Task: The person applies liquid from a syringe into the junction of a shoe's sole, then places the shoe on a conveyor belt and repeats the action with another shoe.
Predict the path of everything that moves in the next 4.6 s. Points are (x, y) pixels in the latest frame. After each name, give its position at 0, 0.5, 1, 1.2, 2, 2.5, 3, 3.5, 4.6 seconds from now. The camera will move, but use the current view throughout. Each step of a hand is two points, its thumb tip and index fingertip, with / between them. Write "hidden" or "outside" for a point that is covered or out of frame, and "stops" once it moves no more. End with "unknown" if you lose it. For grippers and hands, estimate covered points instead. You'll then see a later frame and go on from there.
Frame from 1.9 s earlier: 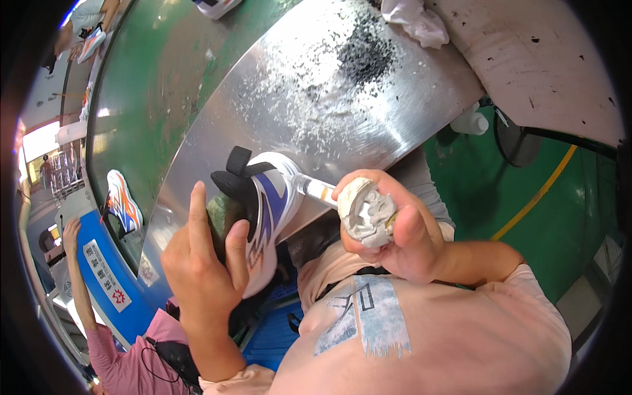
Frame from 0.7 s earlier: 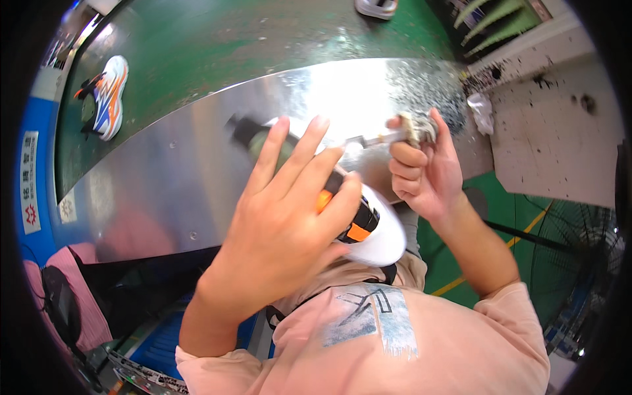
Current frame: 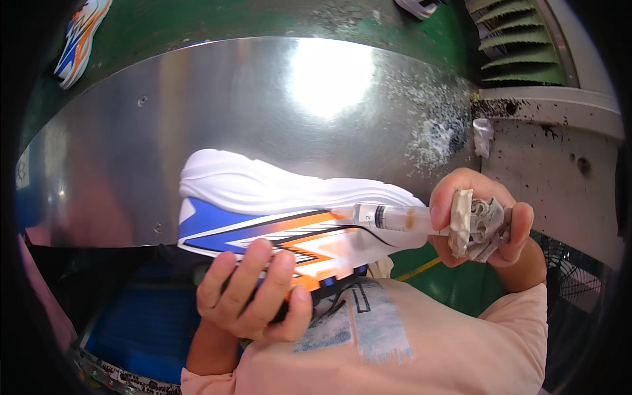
syringe with tape-wrapped plunger: (420, 219) (418, 214) (406, 221) (400, 225) (343, 228) (374, 144) (384, 152) (370, 160) (407, 129)
white sneaker with orange and blue stripes: (291, 225) (239, 194) (246, 173) (245, 163) (271, 110) outside outside stops
white sneaker with orange and blue stripes: (81, 39) (81, 39) (81, 39) (81, 39) (81, 39) (81, 39) (81, 39) (79, 69) (201, 102)
left hand: (298, 276)/(298, 288) (211, 237)/(196, 233) (194, 223)/(148, 186) (180, 212)/(139, 161) (175, 131)/(186, 48) outside outside (87, 75)/(76, 79) (195, 150)/(204, 93)
right hand: (551, 218)/(418, 212) (522, 224)/(417, 214) (496, 243)/(395, 214) (501, 262)/(378, 226) (361, 341)/(343, 241) (346, 188)/(365, 147) (354, 192)/(372, 160) (342, 191)/(363, 161) (434, 128)/(408, 119)

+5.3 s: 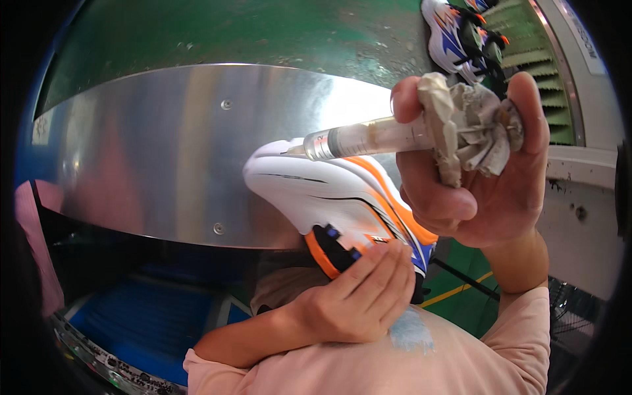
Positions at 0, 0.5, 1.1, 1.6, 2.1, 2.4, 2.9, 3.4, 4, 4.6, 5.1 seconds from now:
syringe with tape-wrapped plunger: (405, 133) (420, 140) (451, 198) (431, 238) (429, 256) (405, 252) (404, 255) (370, 234) (406, 197) (367, 208) (415, 248)
white sneaker with orange and blue stripes: (346, 205) (394, 209) (345, 206) (303, 191) (284, 202) (259, 205) (313, 198) (341, 207) (366, 180) (297, 229) (275, 233)
left hand: (395, 281)/(401, 267) (442, 283)/(444, 267) (398, 293)/(405, 276) (340, 268)/(352, 255) (310, 271)/(311, 246) (263, 263)/(276, 216) (262, 209)/(288, 128) (309, 127)/(267, 100) (367, 188)/(394, 137) (304, 281)/(312, 291) (257, 280)/(248, 288)
right hand: (510, 42)/(380, 80) (501, 28)/(400, 112) (584, 201)/(449, 192) (529, 262)/(419, 233) (510, 266)/(421, 253) (482, 264)/(395, 249) (467, 290)/(374, 237) (416, 306)/(344, 221) (446, 201)/(424, 190) (479, 124)/(374, 193) (536, 255)/(416, 250)

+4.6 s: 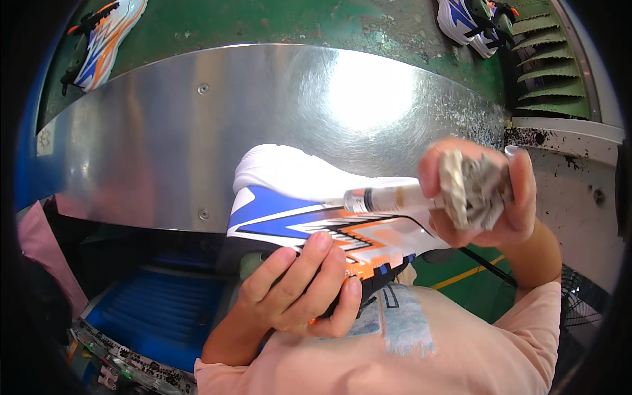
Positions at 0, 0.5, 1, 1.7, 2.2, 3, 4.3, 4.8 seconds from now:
syringe with tape-wrapped plunger: (420, 197) (457, 236) (401, 215) (361, 215) (335, 217) (364, 142) (374, 129) (415, 122)
white sneaker with orange and blue stripes: (326, 215) (304, 220) (234, 181) (235, 153) (240, 119) outside outside outside
white sneaker with orange and blue stripes: (105, 41) (105, 41) (105, 41) (105, 41) (105, 41) (105, 41) (139, 103) (209, 105)
left hand: (340, 271)/(352, 282) (289, 272)/(284, 282) (210, 219)/(173, 199) (190, 182)/(165, 114) (179, 127)/(197, 52) outside (108, 154)/(99, 155) (168, 140)/(199, 86)
right hand: (530, 122)/(421, 181) (565, 246)/(453, 238) (490, 233)/(398, 209) (429, 293)/(348, 218) (346, 321)/(332, 226) (337, 165)/(357, 139) (359, 148)/(369, 123) (441, 123)/(413, 115)

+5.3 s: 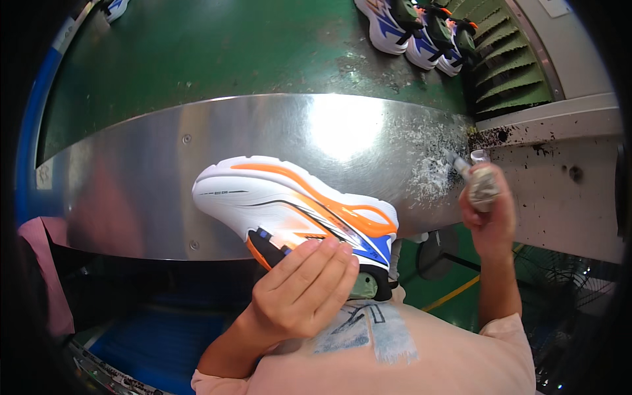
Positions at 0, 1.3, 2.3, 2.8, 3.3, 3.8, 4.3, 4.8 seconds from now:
syringe with tape-wrapped plunger: (471, 176) (530, 180) (382, 223) (237, 161) (263, 169) (249, 167) (374, 169) (273, 113)
white sneaker with orange and blue stripes: (301, 217) (423, 217) (230, 181) (138, 132) (178, 111) (212, 74) (249, 112) (256, 206)
left hand: (335, 274)/(347, 262) (488, 285)/(495, 268) (233, 237)/(242, 217) (116, 168)/(120, 117) (141, 136)/(160, 68) (200, 73)/(184, 51) (274, 130)/(288, 83) (250, 245)/(255, 250)
right hand: (508, 191)/(472, 173) (613, 136)/(518, 154) (525, 228)/(379, 225) (362, 167)/(250, 171) (369, 218)/(256, 170) (300, 269)/(246, 175) (435, 172)/(384, 152) outside/(280, 100)

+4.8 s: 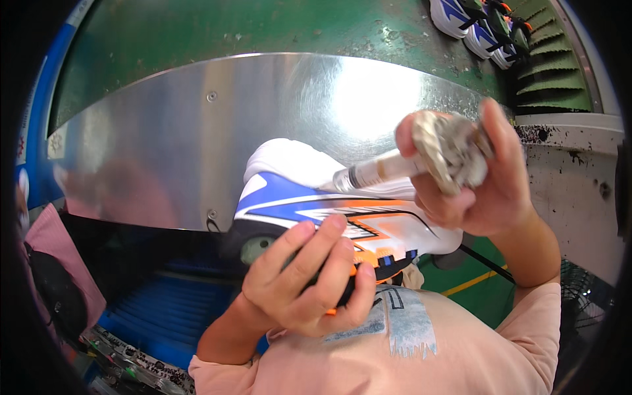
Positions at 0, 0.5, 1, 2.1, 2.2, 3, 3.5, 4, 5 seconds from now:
syringe with tape-wrapped plunger: (405, 164) (513, 225) (473, 243) (442, 220) (438, 216) (473, 198) (408, 132) (453, 133) (438, 145)
white sneaker with orange and blue stripes: (331, 212) (366, 231) (296, 213) (326, 163) (324, 148) (283, 130) (258, 149) (244, 140) outside
left hand: (349, 260)/(364, 268) (376, 291)/(388, 298) (267, 255)/(263, 258) (241, 188)/(247, 93) (243, 171)/(255, 75) (214, 134)/(218, 70) (207, 165)/(177, 123) (192, 142)/(171, 107) (274, 40)/(274, 14)
right hand: (490, 74)/(406, 149) (607, 211)/(499, 222) (558, 254)/(470, 243) (496, 288)/(423, 223) (491, 283)/(422, 217) (496, 279)/(459, 188) (360, 187)/(401, 127) (405, 149)/(449, 133) (410, 166)/(432, 143)

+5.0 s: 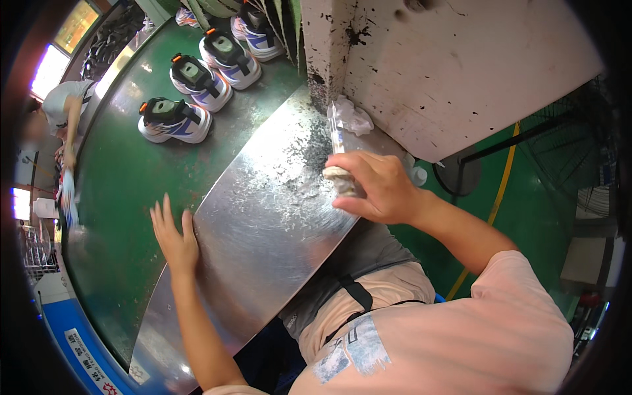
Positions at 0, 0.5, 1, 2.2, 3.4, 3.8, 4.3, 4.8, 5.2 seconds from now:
syringe with tape-wrapped plunger: (338, 153) (350, 173) (388, 133) (331, 171) (178, 299) (180, 298) (188, 299) (290, 288) (353, 280)
white sneaker with orange and blue stripes: hidden (111, 297) (111, 297) (195, 292) (229, 320) (246, 311) (248, 311) (226, 326) (226, 327)
left hand: (185, 205)/(166, 189) (193, 213)/(182, 208) (155, 246)/(150, 243) (242, 319)/(217, 328) (317, 323)/(315, 311) (331, 318)/(327, 307) (338, 320)/(334, 309) (320, 334)/(315, 322) (302, 338)/(277, 324)
right hand: (336, 194)/(334, 156) (352, 208)/(347, 178) (390, 172)/(384, 132) (331, 209)/(328, 175) (115, 230)/(160, 291) (118, 251)/(166, 293) (104, 271)/(175, 285) (309, 293)/(301, 270) (433, 246)/(357, 270)

